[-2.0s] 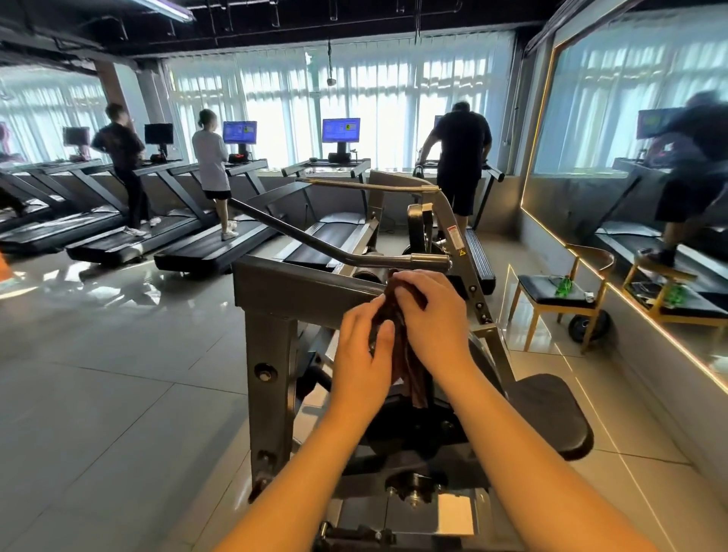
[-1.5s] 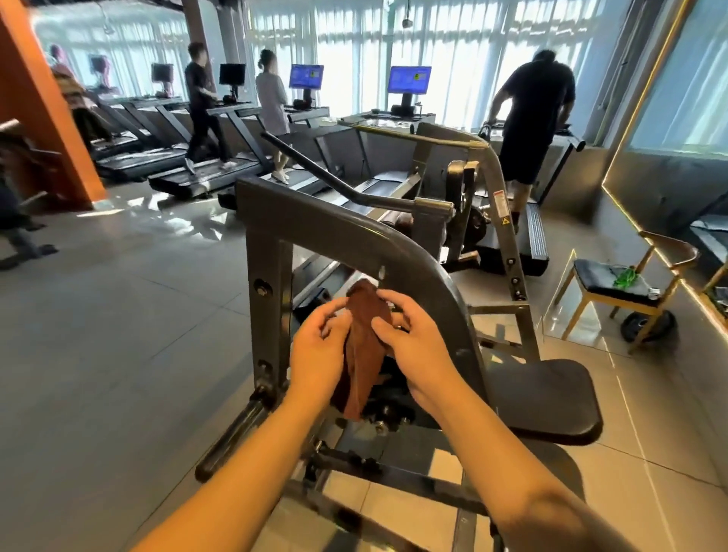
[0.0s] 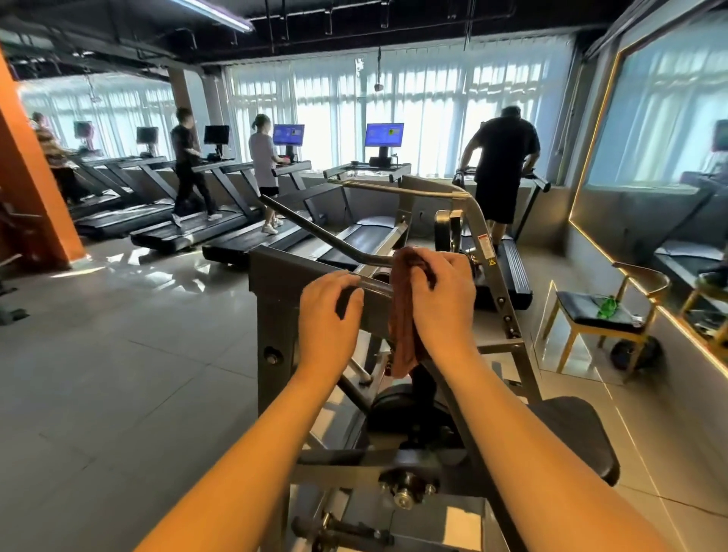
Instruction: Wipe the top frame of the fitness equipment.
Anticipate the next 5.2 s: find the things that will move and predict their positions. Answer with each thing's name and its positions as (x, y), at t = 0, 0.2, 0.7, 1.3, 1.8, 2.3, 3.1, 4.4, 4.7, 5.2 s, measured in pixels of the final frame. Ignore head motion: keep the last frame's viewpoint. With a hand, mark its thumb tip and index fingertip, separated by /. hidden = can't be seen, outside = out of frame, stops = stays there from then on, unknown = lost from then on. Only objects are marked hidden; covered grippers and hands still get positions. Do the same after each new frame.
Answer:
brown cleaning cloth: (405, 307) (347, 286) (352, 293) (353, 323) (368, 314) (408, 361) (402, 345) (422, 361) (429, 364) (438, 373)
left hand: (357, 292)/(358, 280) (346, 303)/(347, 280) (350, 310)/(343, 279) (327, 305)/(327, 274) (353, 319)/(352, 288) (387, 352)/(389, 321) (399, 354)/(393, 325) (410, 358)/(398, 332) (422, 365)/(411, 339) (427, 369)/(426, 349)
right hand: (422, 267)/(417, 249) (354, 286)/(343, 267) (359, 290)/(351, 279) (353, 285)/(352, 273) (374, 295)/(376, 280) (422, 322)/(424, 304) (441, 358)/(441, 335) (451, 360)/(443, 334) (455, 363)/(447, 337) (458, 376)/(454, 348)

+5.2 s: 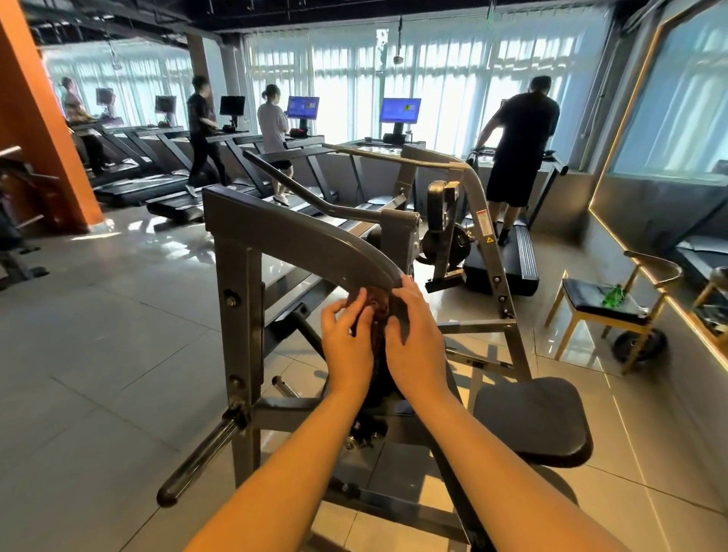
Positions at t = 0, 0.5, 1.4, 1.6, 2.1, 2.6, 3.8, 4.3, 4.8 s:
brown cleaning cloth: (375, 315) (350, 287) (382, 319) (365, 330) (370, 339) (376, 323) (430, 336) (428, 283) (413, 289)
left hand: (366, 311)/(365, 291) (349, 295)/(333, 265) (382, 335)/(375, 299) (348, 305)/(333, 280) (362, 331)/(332, 297) (384, 333)/(371, 306) (427, 335)/(413, 309) (394, 303)/(381, 275) (400, 303)/(389, 279)
right hand: (393, 317)/(390, 290) (396, 326)/(392, 298) (396, 325)/(392, 302) (400, 329)/(394, 304) (407, 340)/(402, 315) (412, 316)/(410, 292) (443, 332)/(437, 312) (436, 258)/(427, 239) (423, 308)/(411, 301)

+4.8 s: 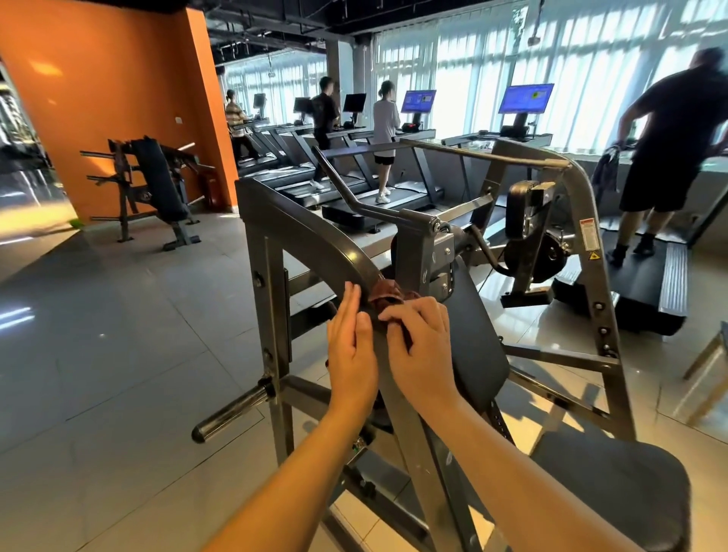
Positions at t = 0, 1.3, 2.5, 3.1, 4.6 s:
brown cleaning cloth: (389, 298) (369, 290) (424, 394) (444, 447) (410, 437)
left hand: (363, 311)/(355, 284) (370, 321)/(360, 294) (389, 403)/(387, 373) (405, 431)/(408, 403) (396, 402)/(395, 392)
right hand: (396, 320)/(385, 311) (376, 283)/(370, 261) (420, 398)/(419, 377) (440, 441)/(436, 428) (427, 398)/(427, 372)

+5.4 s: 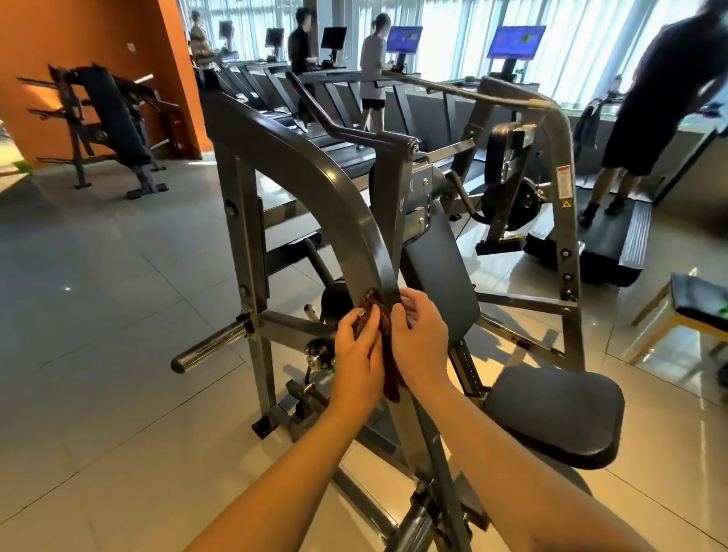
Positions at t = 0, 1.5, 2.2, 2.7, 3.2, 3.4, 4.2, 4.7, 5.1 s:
brown cleaning cloth: (381, 330) (375, 303) (372, 323) (412, 361) (403, 288) (405, 307) (410, 307) (414, 311) (404, 291)
left hand: (377, 329)/(376, 307) (386, 315)/(371, 286) (365, 309)/(351, 284) (395, 336)/(388, 318) (396, 335)/(388, 312) (398, 337)/(381, 313) (394, 317)/(375, 295) (393, 326)/(375, 300) (408, 340)/(388, 317)
right hand: (399, 303)/(397, 290) (401, 312)/(400, 289) (410, 332)/(405, 311) (408, 340)/(402, 316) (410, 293)/(404, 280) (410, 312)/(404, 298) (409, 308)/(409, 301) (413, 317)/(412, 312) (406, 292)/(400, 280)

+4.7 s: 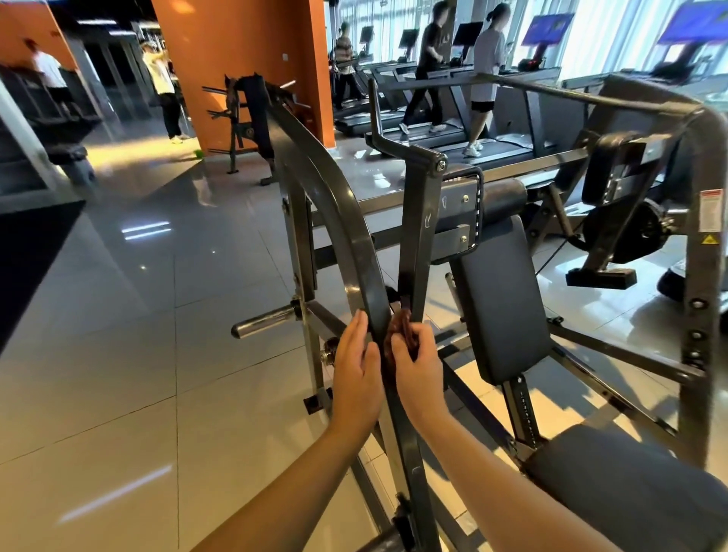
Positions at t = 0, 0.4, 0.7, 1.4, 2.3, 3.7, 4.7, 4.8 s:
brown cleaning cloth: (398, 332) (389, 310) (406, 383) (400, 363) (402, 414) (391, 414) (404, 448) (402, 412)
left hand: (371, 342)/(362, 313) (377, 359)/(369, 332) (385, 393)/(380, 364) (380, 393)/(376, 369) (376, 407)/(380, 386) (374, 412)/(384, 394) stops
right hand: (396, 338)/(396, 332) (391, 312)/(388, 298) (408, 379)/(408, 362) (403, 363)/(406, 336) (407, 402)/(406, 389) (399, 387)/(399, 379) (421, 408)/(418, 404) (414, 385)/(412, 377)

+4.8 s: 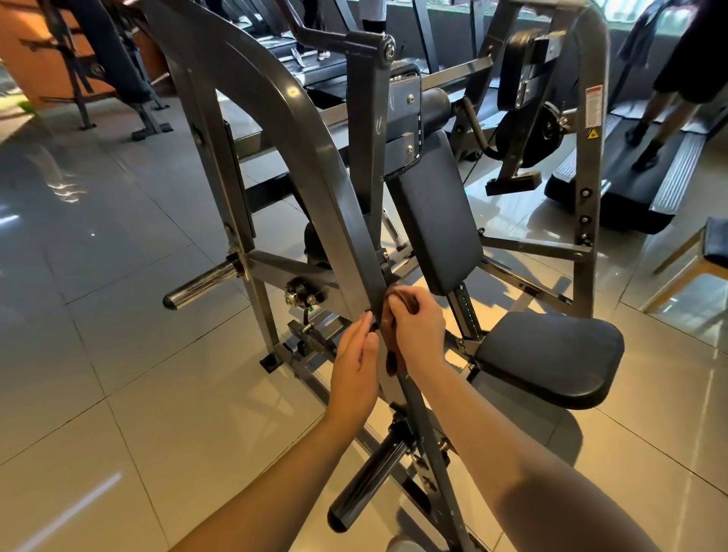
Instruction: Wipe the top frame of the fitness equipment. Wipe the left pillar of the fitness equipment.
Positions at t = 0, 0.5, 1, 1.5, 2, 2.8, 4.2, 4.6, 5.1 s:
brown cleaning cloth: (392, 324) (382, 297) (392, 330) (402, 379) (351, 321) (386, 357) (384, 349) (414, 404) (408, 365)
left hand: (371, 332)/(371, 311) (366, 324)/(370, 306) (371, 346)/(373, 328) (382, 364)/(380, 342) (350, 323)/(337, 298) (377, 355)/(368, 335) (373, 345)/(370, 327) (407, 400)/(408, 387) (399, 386)/(392, 367)
right hand: (400, 296)/(395, 290) (385, 278)/(386, 265) (390, 310)/(391, 299) (398, 355)/(396, 348) (392, 315)/(387, 300) (397, 333)/(389, 317) (395, 342)/(391, 319) (412, 398)/(403, 377) (408, 361)/(404, 355)

